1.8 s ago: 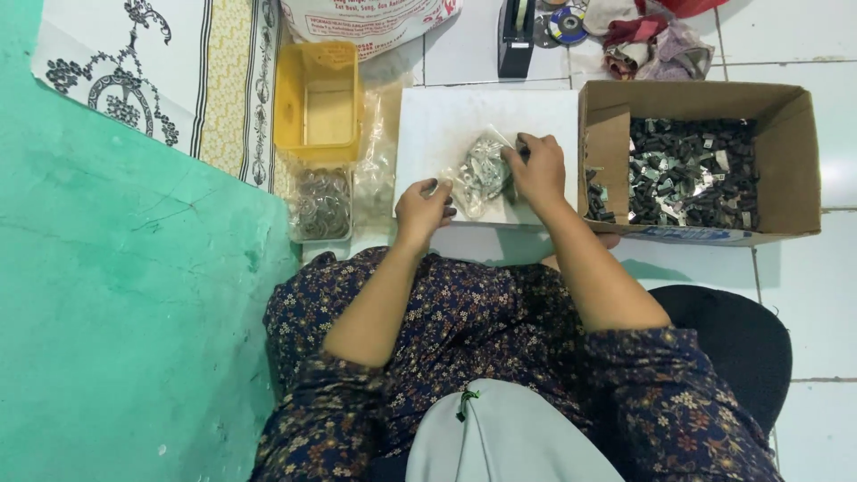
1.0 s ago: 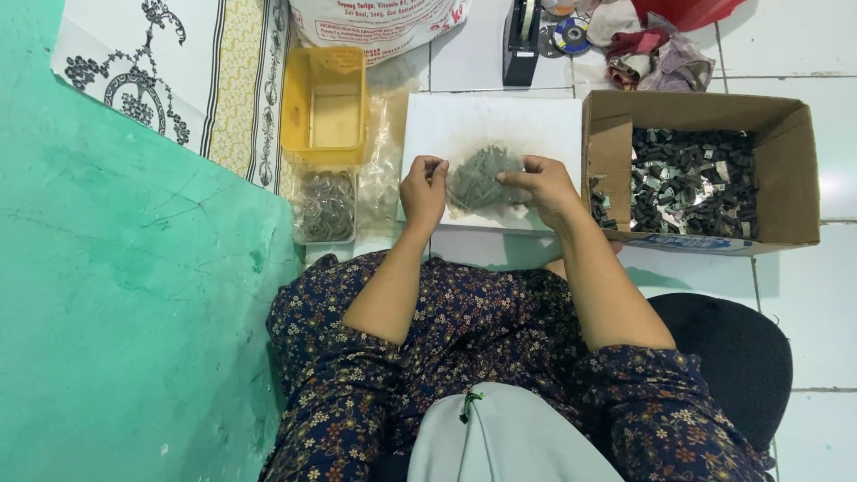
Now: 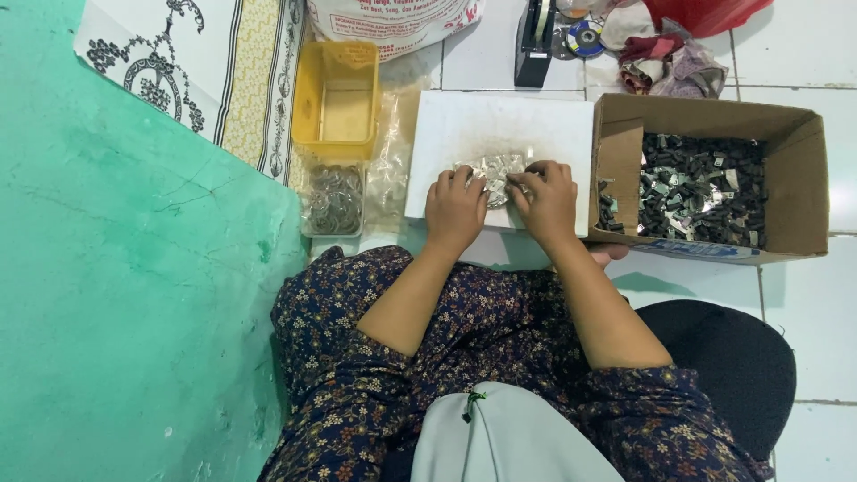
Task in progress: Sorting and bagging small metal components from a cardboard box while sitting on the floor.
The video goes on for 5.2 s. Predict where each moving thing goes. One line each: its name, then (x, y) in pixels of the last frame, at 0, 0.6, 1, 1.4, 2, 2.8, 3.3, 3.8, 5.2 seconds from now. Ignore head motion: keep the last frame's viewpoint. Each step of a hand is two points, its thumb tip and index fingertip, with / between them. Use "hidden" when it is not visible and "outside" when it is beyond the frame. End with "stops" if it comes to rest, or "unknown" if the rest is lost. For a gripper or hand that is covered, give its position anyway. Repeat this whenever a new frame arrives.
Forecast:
clear plastic bag of metal parts: (495, 178) (490, 181) (502, 180) (432, 137) (347, 115) (333, 129) (339, 126) (347, 124) (347, 124)
left hand: (485, 191)/(482, 180) (479, 195)/(454, 181) (487, 189)/(467, 176) (410, 126)/(397, 125) (298, 105)/(308, 113) (286, 104)/(289, 113) (333, 115)/(329, 107) (477, 145)/(482, 136) (644, 206)/(651, 199)
right hand: (512, 189)/(514, 182) (502, 184)/(529, 164) (503, 177)/(521, 161) (454, 140)/(466, 135) (370, 114)/(376, 109) (358, 140)/(358, 135) (353, 134)/(349, 134) (516, 145)/(516, 131) (701, 225)/(698, 223)

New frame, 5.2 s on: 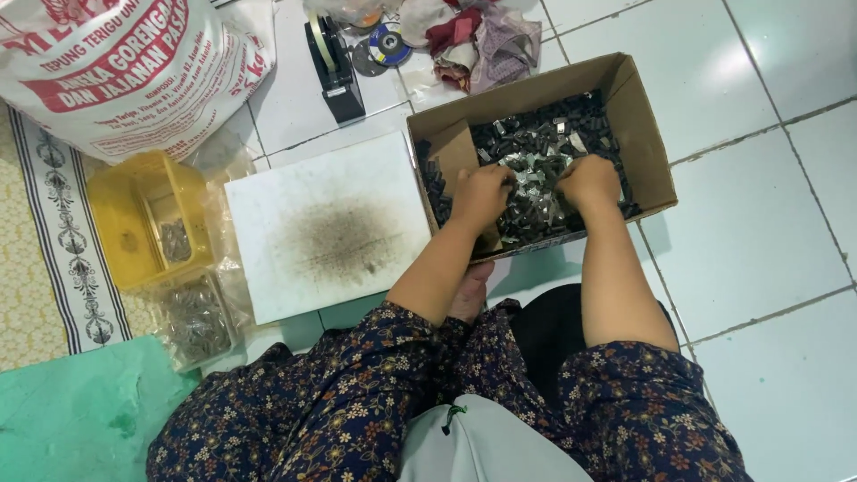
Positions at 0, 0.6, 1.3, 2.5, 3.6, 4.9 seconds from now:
bunch of perforated metal plates: hidden (525, 171) (507, 183) (485, 176) (465, 166) (480, 164)
left hand: (507, 189)/(511, 178) (520, 182)/(528, 165) (511, 194)/(503, 178) (484, 169)/(478, 160) (465, 164)/(459, 155) (485, 171)/(479, 154)
right hand: (567, 185)/(566, 181) (537, 175)/(544, 167) (542, 194)/(555, 185) (525, 223)/(566, 167) (537, 186)/(529, 158) (537, 192)/(536, 184)

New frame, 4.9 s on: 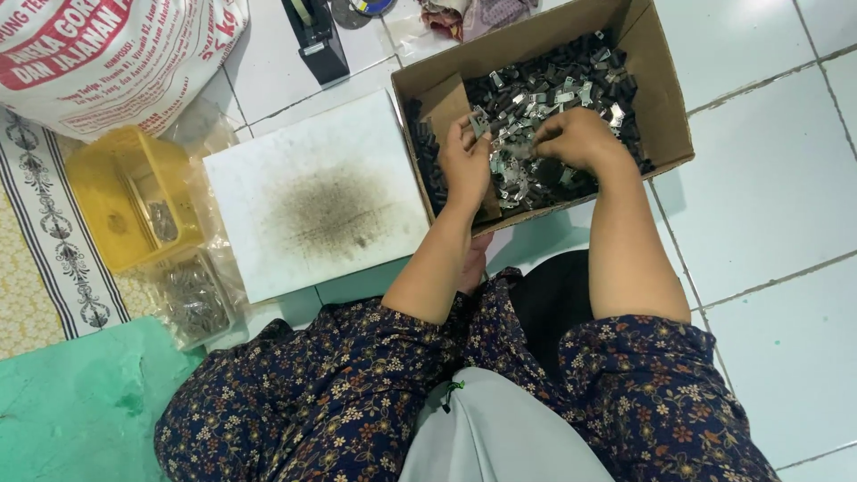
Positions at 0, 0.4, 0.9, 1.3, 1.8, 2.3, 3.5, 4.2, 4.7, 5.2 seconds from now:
bunch of perforated metal plates: (478, 125) (515, 142) (469, 119) (366, 147) (309, 186) (298, 189) (310, 190) (324, 194) stops
left hand: (484, 133)/(476, 114) (518, 146)/(520, 132) (478, 123)/(459, 112) (384, 150)/(366, 141) (319, 177)/(308, 171) (299, 201)/(270, 175) (298, 200)/(290, 175) (505, 167)/(514, 161) (505, 159)/(512, 155) (513, 148)/(518, 121)
right hand: (539, 153)/(539, 143) (546, 156)/(546, 145) (500, 127)/(506, 117) (393, 149)/(400, 139) (335, 182)/(340, 175) (339, 187)/(342, 169) (343, 198)/(335, 161) (550, 150)/(540, 146) (543, 157)/(544, 153) (530, 128)/(534, 120)

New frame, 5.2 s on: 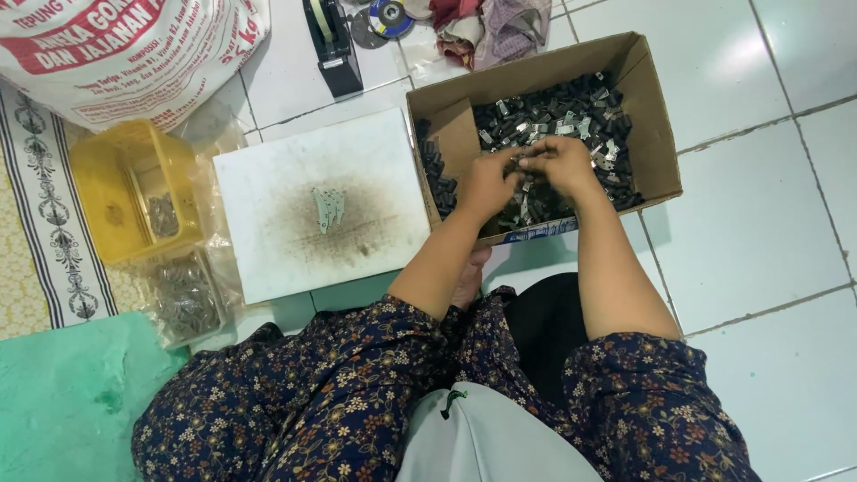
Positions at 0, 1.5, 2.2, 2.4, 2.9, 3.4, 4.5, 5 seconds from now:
bunch of perforated metal plates: (520, 159) (505, 158) (496, 158) (495, 156) (483, 143) (486, 150) stops
left hand: (510, 177)/(517, 153) (511, 170)/(504, 147) (503, 165)/(499, 148) (504, 162)/(497, 145) (495, 148)/(481, 133) (496, 154)/(485, 136) (499, 161)/(490, 138) (496, 163)/(488, 141)
right hand: (526, 161)/(530, 153) (518, 166)/(519, 153) (539, 181)/(544, 178) (541, 146)/(546, 141) (531, 174)/(532, 169) (531, 198)/(533, 185) (530, 173)/(534, 166) (535, 144)/(542, 135)

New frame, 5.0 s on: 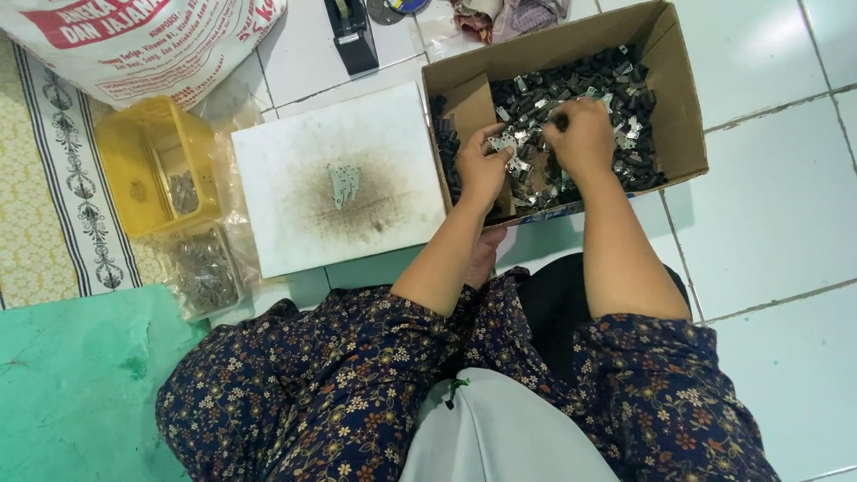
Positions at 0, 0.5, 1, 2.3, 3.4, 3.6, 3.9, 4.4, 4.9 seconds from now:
bunch of perforated metal plates: (502, 142) (500, 142) (349, 165) (376, 157) (365, 168) stops
bunch of perforated metal plates: hidden hidden hidden hidden hidden (577, 134) (570, 123) (557, 129) (553, 129)
left hand: (509, 148)/(502, 126) (509, 147)/(499, 124) (375, 163)/(349, 130) (382, 152)/(383, 138) (568, 154)/(572, 136) (575, 146)/(568, 129) (574, 132)/(564, 121) (565, 139)/(570, 122) (558, 142)/(564, 124)
right hand: (550, 129)/(558, 120) (518, 144)/(526, 129) (380, 158)/(389, 136) (400, 151)/(394, 130) (598, 146)/(610, 130) (592, 139)/(602, 125) (579, 132)/(587, 118) (624, 125)/(633, 115) (615, 146)/(615, 143)

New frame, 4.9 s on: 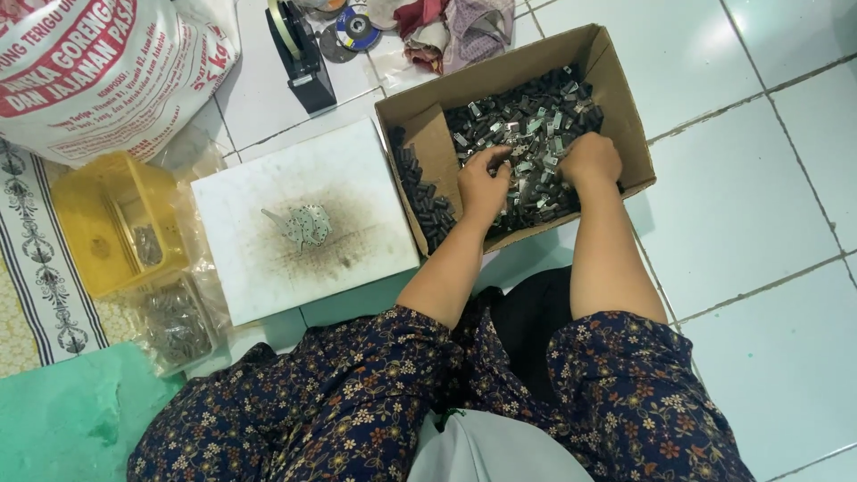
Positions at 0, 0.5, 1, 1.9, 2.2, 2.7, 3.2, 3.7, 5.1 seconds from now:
bunch of perforated metal plates: (502, 158) (503, 141) (483, 141) (472, 141) (470, 138) (463, 146) (468, 143) (456, 144) (295, 217)
left hand: (509, 170)/(511, 152) (503, 158)/(500, 145) (487, 146)/(484, 141) (481, 142)/(465, 138) (478, 144)/(466, 138) (472, 151)/(464, 144) (475, 149)/(467, 134) (459, 156)/(453, 145) (286, 228)/(270, 218)
right hand: (569, 166)/(569, 162) (515, 147)/(519, 141) (534, 136)/(539, 129) (557, 157)/(557, 144) (535, 155)/(531, 125) (531, 155)/(519, 147) (523, 163)/(528, 151) (505, 143)/(512, 131) (326, 219)/(327, 206)

